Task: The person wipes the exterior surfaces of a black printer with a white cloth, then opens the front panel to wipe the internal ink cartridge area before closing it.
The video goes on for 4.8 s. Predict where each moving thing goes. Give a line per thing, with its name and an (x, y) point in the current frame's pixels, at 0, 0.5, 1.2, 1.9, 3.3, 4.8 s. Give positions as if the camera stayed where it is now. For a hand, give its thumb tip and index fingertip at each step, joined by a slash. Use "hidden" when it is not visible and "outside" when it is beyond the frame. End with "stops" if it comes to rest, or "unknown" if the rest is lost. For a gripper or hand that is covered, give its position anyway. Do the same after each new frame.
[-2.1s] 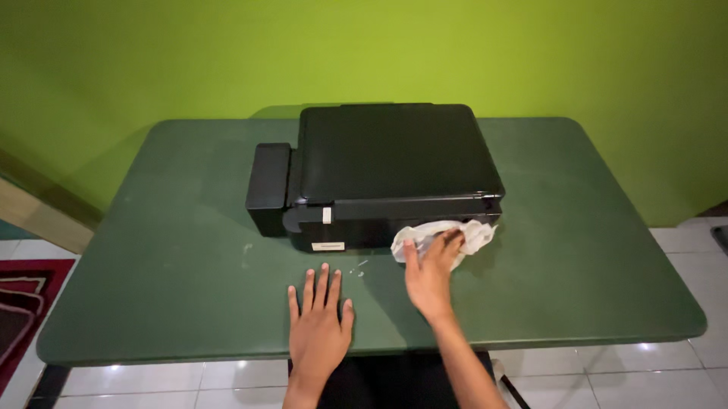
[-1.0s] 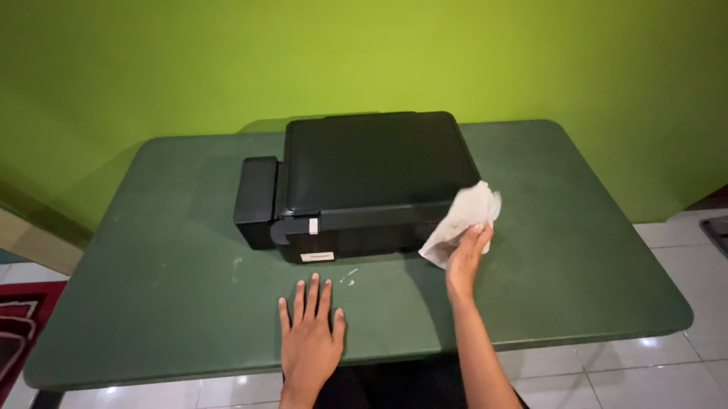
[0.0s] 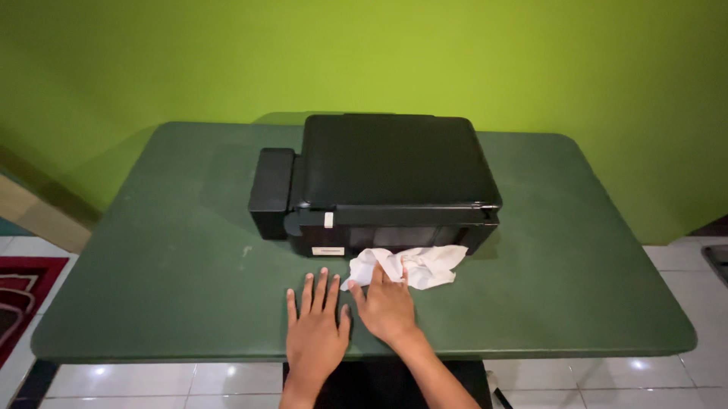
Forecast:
white cloth: (407, 266) (333, 249) (307, 240) (433, 223) (481, 254) (431, 314)
translucent printer feed flap: (407, 211) (407, 211) (407, 211) (407, 211) (407, 211) (414, 194)
left hand: (345, 308)/(333, 276) (345, 307)/(327, 280) (346, 308)/(330, 283) (347, 307)/(335, 276) (348, 307)/(336, 277) (351, 191)/(347, 183)
right hand: (350, 283)/(382, 258) (325, 279)/(304, 251) (321, 271)/(287, 244) (403, 245)/(417, 219) (486, 259)/(486, 235) (475, 193)/(479, 180)

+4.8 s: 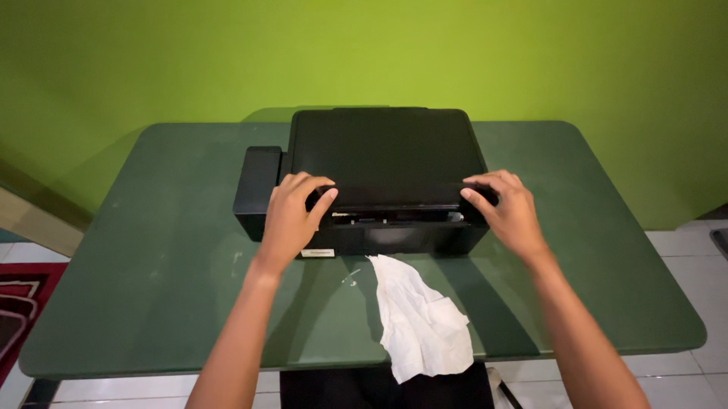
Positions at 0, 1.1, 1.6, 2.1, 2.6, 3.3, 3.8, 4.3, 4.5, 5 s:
white cloth: (419, 320) (417, 312) (426, 308) (385, 262) (393, 200) (364, 187) (472, 191) (363, 194) (392, 198) (445, 205)
left hand: (334, 193)/(330, 185) (392, 289)/(388, 286) (402, 288)/(399, 266) (370, 224)/(367, 217) (357, 153)/(349, 149) (306, 193)/(290, 174) (317, 212)/(314, 197) stops
right hand: (465, 192)/(469, 179) (440, 301)/(448, 291) (456, 306)/(452, 286) (461, 224)/(460, 215) (441, 143)/(433, 124) (335, 214)/(321, 185) (445, 229)/(444, 187) (330, 232)/(324, 190) (367, 233)/(358, 192) (439, 238)/(432, 210)

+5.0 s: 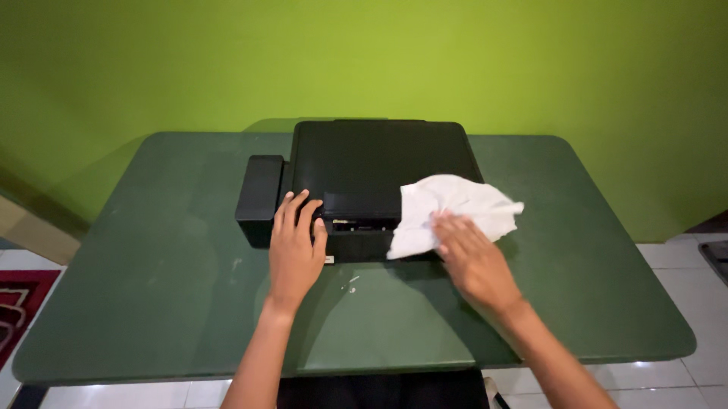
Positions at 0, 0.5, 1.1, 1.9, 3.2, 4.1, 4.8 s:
white cloth: (448, 214) (385, 233) (412, 239) (401, 239) (442, 231) (456, 220) (369, 266)
black printer paper support panel: (364, 237) (364, 237) (364, 237) (364, 237) (364, 237) (398, 223) (401, 219)
left hand: (319, 221)/(317, 204) (319, 221)/(316, 203) (318, 220)/(316, 202) (316, 219)/(318, 203) (349, 243)/(345, 227) (351, 209)/(342, 200) (344, 211)/(336, 206)
right hand: (442, 246)/(435, 218) (357, 245)/(344, 227) (412, 246)/(423, 227) (389, 248)/(389, 231) (449, 241)/(435, 230) (465, 239)/(476, 223) (367, 279)/(356, 254)

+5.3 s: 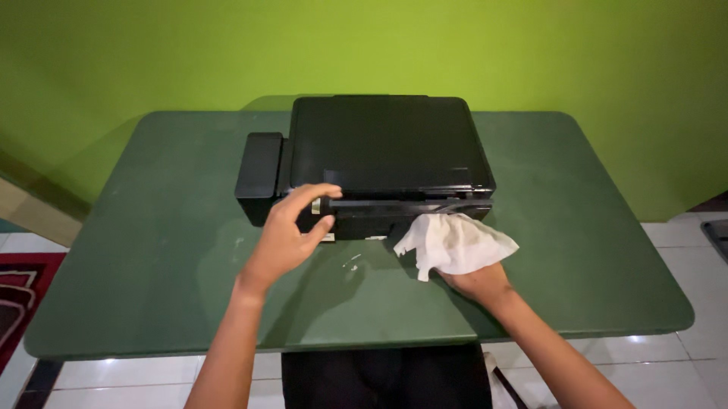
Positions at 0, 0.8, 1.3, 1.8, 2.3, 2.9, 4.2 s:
white cloth: (453, 243) (363, 255) (405, 249) (431, 238) (429, 245) (347, 245) (450, 240)
left hand: (327, 219)/(329, 195) (305, 218)/(296, 194) stops
right hand: (428, 245)/(427, 223) (346, 272)/(343, 242) (400, 241)/(393, 233) (443, 221)/(434, 223) (430, 237)/(425, 234) (332, 253)/(327, 246) (433, 253)/(441, 238)

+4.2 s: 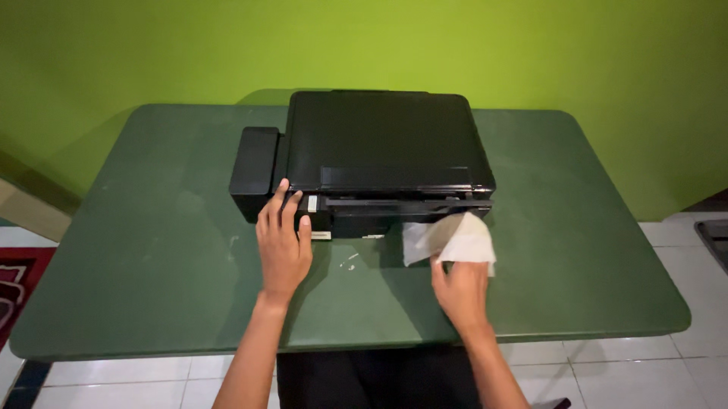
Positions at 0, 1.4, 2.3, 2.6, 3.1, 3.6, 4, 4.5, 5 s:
white cloth: (455, 240) (308, 232) (307, 218) (324, 227) (437, 222) (483, 214) (496, 220) (502, 226) (452, 205)
black printer paper support panel: (400, 209) (400, 209) (400, 209) (400, 209) (396, 202) (420, 209) (418, 206) (427, 188) (431, 172)
left hand: (305, 219)/(299, 194) (272, 229)/(277, 197) (261, 230)/(262, 201) (262, 229)/(263, 201) (327, 209)/(319, 175) (397, 216)/(397, 194) (397, 211)/(396, 205) (405, 167)/(402, 158) (414, 149)/(409, 137)
right hand: (437, 252)/(446, 237) (315, 248)/(293, 232) (311, 247)/(294, 226) (344, 253)/(331, 234) (419, 245)/(417, 227) (438, 228)/(455, 205) (474, 226)/(488, 205) (508, 227)/(530, 207) (426, 212)/(445, 185)

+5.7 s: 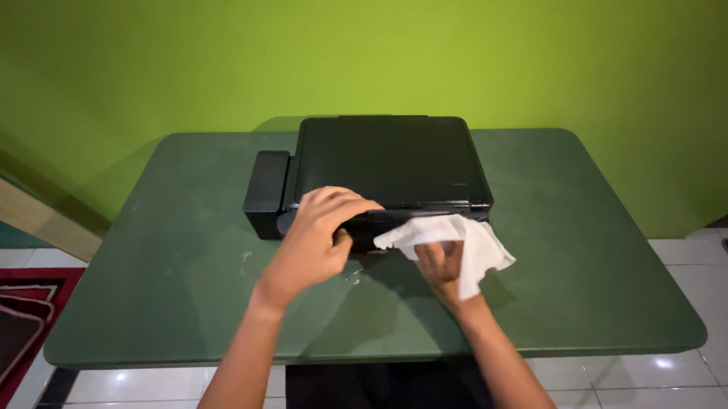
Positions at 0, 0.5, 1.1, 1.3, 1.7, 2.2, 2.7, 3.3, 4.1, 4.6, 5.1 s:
white cloth: (450, 242) (415, 235) (443, 224) (431, 226) (486, 221) (445, 242) (382, 247) (360, 249) (396, 246) (420, 245) (394, 245)
black printer paper support panel: (404, 220) (397, 215) (383, 215) (382, 216) (394, 220) stops
left hand: (341, 235)/(374, 209) (332, 243)/(370, 207) (329, 246)/(367, 205) (328, 245)/(367, 204) (329, 247)/(372, 208) (314, 247)/(341, 214) (315, 252)/(337, 216) stops
right hand: (423, 242)/(426, 226) (380, 234)/(374, 220) (418, 227)/(410, 217) (411, 231)/(403, 213) (460, 212)/(476, 202) (413, 230)/(419, 214) (354, 248)/(347, 226) (348, 255)/(343, 236) (392, 253)/(392, 245) (416, 249)/(417, 238) (390, 256)/(390, 248)

